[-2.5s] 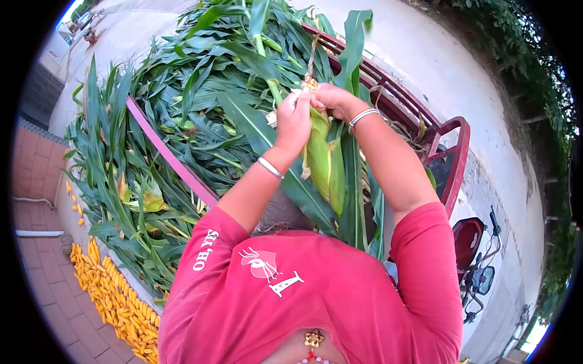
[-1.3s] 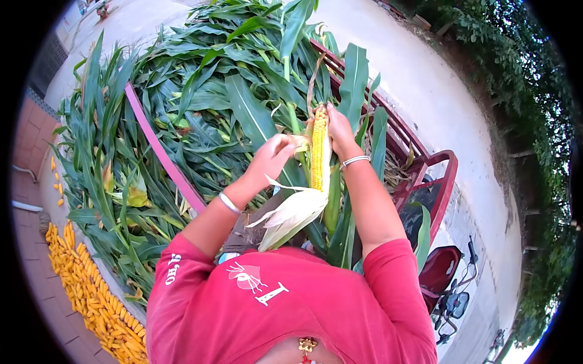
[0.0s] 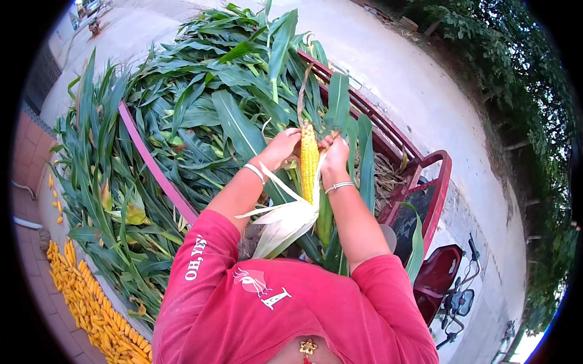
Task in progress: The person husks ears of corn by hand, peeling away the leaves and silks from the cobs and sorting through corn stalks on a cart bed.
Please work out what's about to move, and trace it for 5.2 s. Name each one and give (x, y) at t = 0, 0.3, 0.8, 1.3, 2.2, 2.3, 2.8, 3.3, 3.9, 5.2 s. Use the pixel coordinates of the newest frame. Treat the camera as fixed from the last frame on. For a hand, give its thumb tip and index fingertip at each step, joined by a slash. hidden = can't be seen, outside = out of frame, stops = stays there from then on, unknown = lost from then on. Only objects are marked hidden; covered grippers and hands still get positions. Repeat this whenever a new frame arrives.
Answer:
yellow ear of corn: (309, 162) (308, 163) (299, 152) (301, 154) (311, 167) (310, 168) (306, 173) (342, 190) (305, 136) (361, 231)
leafy corn stalk with pale husk: (323, 218) (322, 222) (315, 224) (316, 223) (309, 231) (304, 231) (302, 233) (301, 232) (328, 221) (341, 225)
left hand: (303, 134)/(309, 134) (304, 123)/(319, 133) (302, 102)/(301, 111) (308, 106)/(307, 117) (327, 138)/(323, 137) (326, 139)/(323, 141) (324, 144)/(322, 149) (369, 178)/(366, 154) (314, 103)/(301, 93) (355, 157)/(354, 125)
right hand: (337, 134)/(333, 134) (342, 132)/(338, 135) (349, 232)/(339, 231) (314, 185)/(319, 176) (296, 210)/(302, 207) (295, 211)/(301, 208) (293, 215)/(303, 201) (291, 207)/(294, 195) (331, 202)/(340, 186) (374, 211)/(358, 202)

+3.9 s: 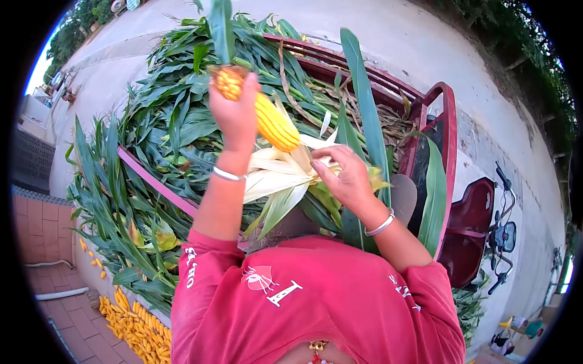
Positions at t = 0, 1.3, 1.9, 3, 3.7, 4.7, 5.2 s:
yellow ear of corn: (261, 112) (359, 188) (356, 188) (342, 171) (369, 162) hidden hidden
leafy corn stalk with pale husk: (319, 187) (335, 187) (319, 174) (327, 182) (333, 175) (349, 172) (351, 186)
left hand: (256, 77)/(241, 75) (319, 113)/(307, 82) (335, 142)/(336, 133) (311, 107)/(318, 117) (292, 92)/(269, 108) (131, 258)/(132, 256) (334, 212)/(342, 196)
right hand: (314, 167)/(321, 148) (366, 162)/(349, 158) (358, 156)/(336, 160) (348, 193)/(340, 163) (360, 186)/(374, 155) (356, 239)/(361, 228) (368, 254)/(384, 243)

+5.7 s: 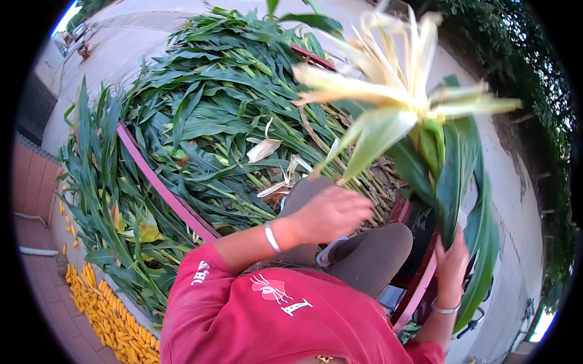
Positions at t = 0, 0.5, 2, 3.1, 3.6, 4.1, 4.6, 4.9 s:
leafy corn stalk with pale husk: (433, 146) (467, 80) hidden hidden hidden hidden hidden hidden
long green corn stalk with dry leaf: (305, 127) (305, 127) (287, 136) (289, 159) (320, 186) (318, 168) (327, 206) (313, 239)
ear of corn with dark tip: hidden hidden hidden (230, 101) (238, 134) (251, 118) (264, 151) (263, 187)
left hand: (356, 223)/(367, 214) (326, 211)/(332, 206) (323, 197)/(329, 189) (279, 138)/(295, 141) (382, 240)/(382, 238) (394, 249)/(399, 248) (295, 151)/(300, 146) (245, 138)/(231, 136)
right hand: (444, 237)/(456, 217) (398, 22)/(398, 18) (343, 187)/(347, 182) (408, 342)/(400, 337) (416, 297)/(427, 272) (345, 230)/(361, 208) (384, 298)/(393, 286) (373, 331)/(379, 323)

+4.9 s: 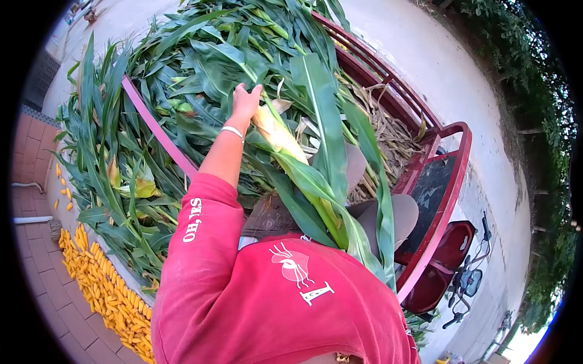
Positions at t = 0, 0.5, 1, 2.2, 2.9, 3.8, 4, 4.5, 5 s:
long green corn stalk with dry leaf: (319, 200) (309, 183) (309, 159) (300, 148) (299, 159) (306, 165) (325, 161) (333, 164) (328, 154)
ear of corn with dark tip: (278, 135) (269, 121) (273, 117) (270, 120) (267, 132) (271, 128) (291, 128) (298, 125) (297, 121)
left hand: (262, 86)/(246, 84) (241, 84)/(257, 87) (244, 86)/(255, 88) (240, 95)/(246, 102) (233, 129)/(237, 133) (267, 93)/(269, 95) (289, 87)/(293, 88) (273, 87)/(286, 93) (279, 88)/(278, 95)
right hand: (375, 302)/(381, 295) (374, 297)/(376, 292) (299, 111)/(302, 106) (251, 75)/(254, 85) (309, 107)/(310, 121) (293, 134)/(290, 153) (311, 167)/(308, 187) (342, 151)/(337, 167) (324, 147)/(324, 156)

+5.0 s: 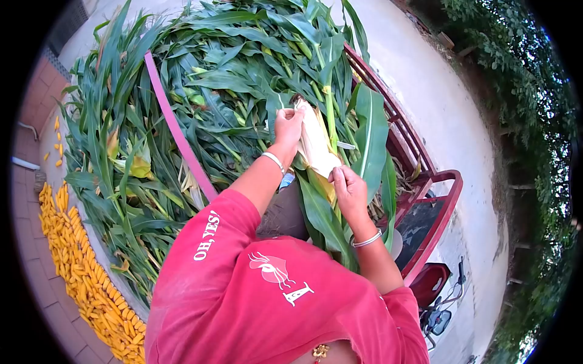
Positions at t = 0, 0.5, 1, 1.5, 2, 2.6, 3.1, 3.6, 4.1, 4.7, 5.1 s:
long green corn stalk with dry leaf: (335, 177) (341, 181) (324, 191) (329, 191) (338, 193) (339, 192) (348, 196) (343, 198) (342, 195) (344, 196) (355, 196)
ear of corn with dark tip: (314, 141) (321, 147) (314, 152) (317, 150) (328, 151) (324, 142) (335, 145) (328, 150) (326, 144) (324, 154) (335, 151)
left hand: (303, 107)/(300, 113) (307, 112)/(302, 113) (296, 112)/(294, 112) (296, 115)/(293, 113) (295, 133)/(295, 134) (316, 108)/(316, 111) (333, 166)/(333, 167) (325, 179)/(324, 180) (332, 149)/(334, 142) (329, 123)/(324, 123) (341, 120)/(337, 119)
right hand: (336, 170)/(333, 179) (320, 183)/(323, 187) (308, 196)/(316, 199) (310, 196)/(317, 198) (316, 192)/(323, 195) (311, 117)/(317, 118) (325, 118)/(337, 117) (317, 118)/(330, 124) (342, 114)/(339, 122) (357, 166)/(349, 177) (375, 189)/(366, 198)

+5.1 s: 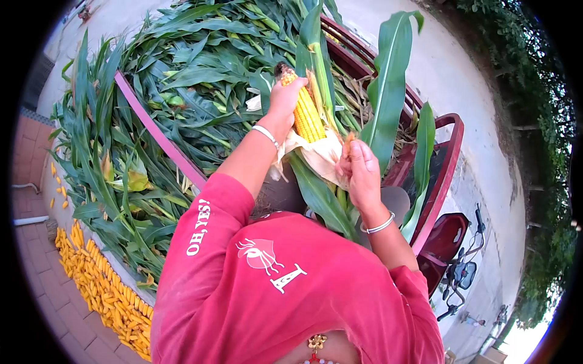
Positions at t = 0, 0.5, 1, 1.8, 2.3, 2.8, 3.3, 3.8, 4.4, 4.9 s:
long green corn stalk with dry leaf: (337, 155) (336, 157) (337, 170) (336, 169) (332, 172) (336, 166) (336, 166) (335, 167) (340, 172) (334, 175)
left hand: (306, 79)/(303, 79) (310, 76)/(310, 76) (319, 163)/(318, 116) (321, 136)/(317, 124) (317, 135)/(316, 126) (316, 131)/(312, 127) (312, 134)/(307, 130) (324, 129)/(315, 119) (302, 110)/(310, 115) (304, 216)/(317, 205)
right hand: (353, 142)/(346, 153) (321, 139)/(324, 120) (342, 129)/(329, 112) (327, 131)/(324, 122) (320, 121)/(315, 122) (326, 130)/(321, 122) (324, 134)/(325, 123) (329, 131)/(322, 118) (345, 116)/(338, 108) (354, 117)/(348, 120)

